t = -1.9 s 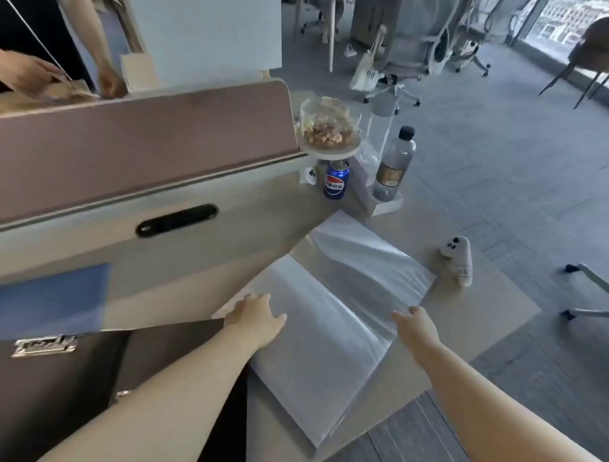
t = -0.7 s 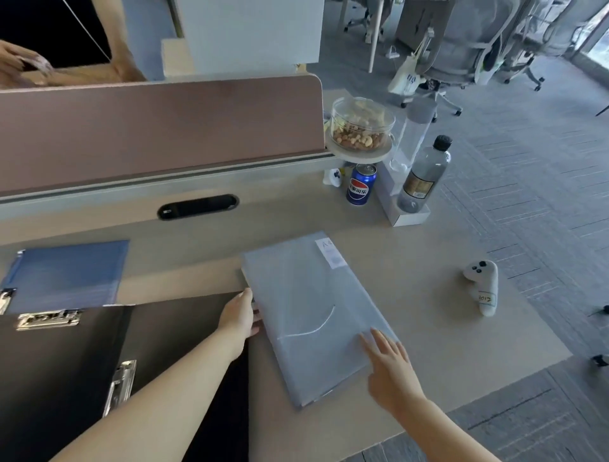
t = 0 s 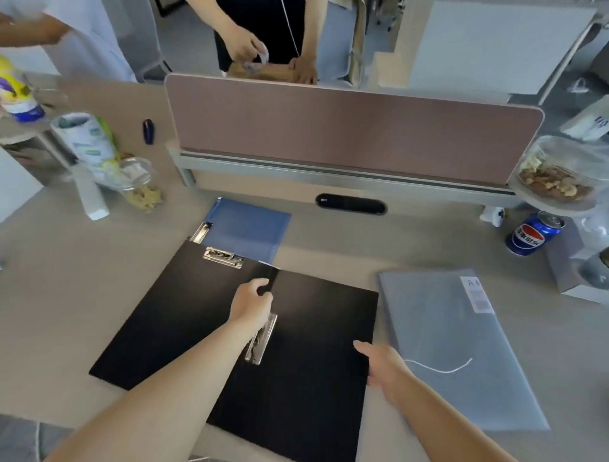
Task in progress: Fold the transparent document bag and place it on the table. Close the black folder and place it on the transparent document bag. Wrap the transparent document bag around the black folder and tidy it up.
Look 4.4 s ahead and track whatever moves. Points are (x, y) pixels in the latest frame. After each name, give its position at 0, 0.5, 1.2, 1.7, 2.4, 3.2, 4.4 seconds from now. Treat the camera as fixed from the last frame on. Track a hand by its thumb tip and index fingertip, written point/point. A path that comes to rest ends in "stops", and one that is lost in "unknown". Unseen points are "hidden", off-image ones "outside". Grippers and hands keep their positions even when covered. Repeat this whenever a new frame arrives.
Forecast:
translucent grey document bag: (459, 348) (459, 348) (459, 348) (459, 348) (459, 348) (507, 378) (471, 341)
black folder: (252, 343) (226, 325) (196, 332) (226, 311) (345, 353) (433, 348) (363, 319)
left hand: (265, 292)/(268, 277) (151, 305)/(145, 315) (149, 316)/(165, 324) (228, 262)/(251, 272) (318, 325)/(311, 336) (401, 325)/(380, 327) (335, 303)/(312, 308)
right hand: (351, 345)/(352, 355) (266, 242)/(254, 253) (228, 341)/(241, 305) (308, 265)/(275, 275) (392, 343)/(391, 335) (500, 341)/(506, 354) (470, 299)/(461, 292)

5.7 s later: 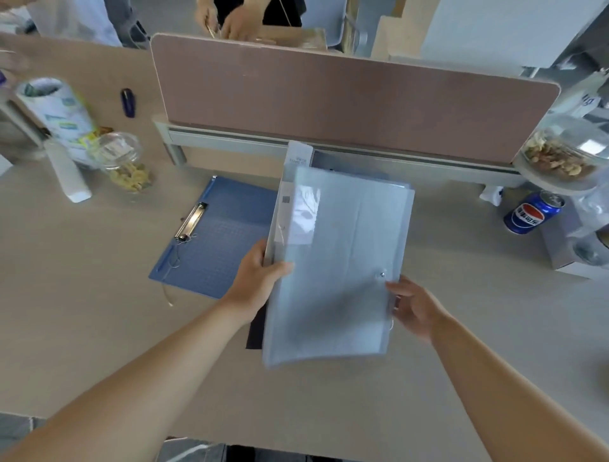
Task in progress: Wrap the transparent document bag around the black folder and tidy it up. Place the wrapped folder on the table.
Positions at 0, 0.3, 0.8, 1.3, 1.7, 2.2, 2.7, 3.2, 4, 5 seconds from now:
translucent grey document bag: (338, 267) (343, 261) (330, 305) (270, 271) (237, 243) (236, 249) (244, 219) (242, 220) (219, 249) (220, 231)
black folder: (271, 271) (342, 240) (332, 289) (263, 259) (233, 234) (230, 240) (230, 183) (233, 208) (213, 238) (215, 222)
blue clipboard: (224, 238) (224, 238) (224, 238) (224, 238) (231, 225) (241, 206) (255, 181) hidden hidden (226, 232)
left hand: (294, 265)/(292, 255) (299, 280)/(295, 253) (296, 298)/(289, 286) (233, 245)/(231, 246) (205, 211)/(193, 216) (197, 204)/(200, 226) (186, 217)/(179, 208) (194, 187)/(188, 186) (169, 196)/(175, 213) (171, 174)/(173, 189)
right hand: (379, 288)/(374, 276) (380, 289)/(384, 275) (367, 306)/(370, 295) (300, 260)/(306, 263) (261, 231)/(268, 238) (258, 217)/(264, 228) (250, 215)/(266, 203) (269, 209)/(273, 212) (258, 216)/(259, 220) (250, 204)/(257, 209)

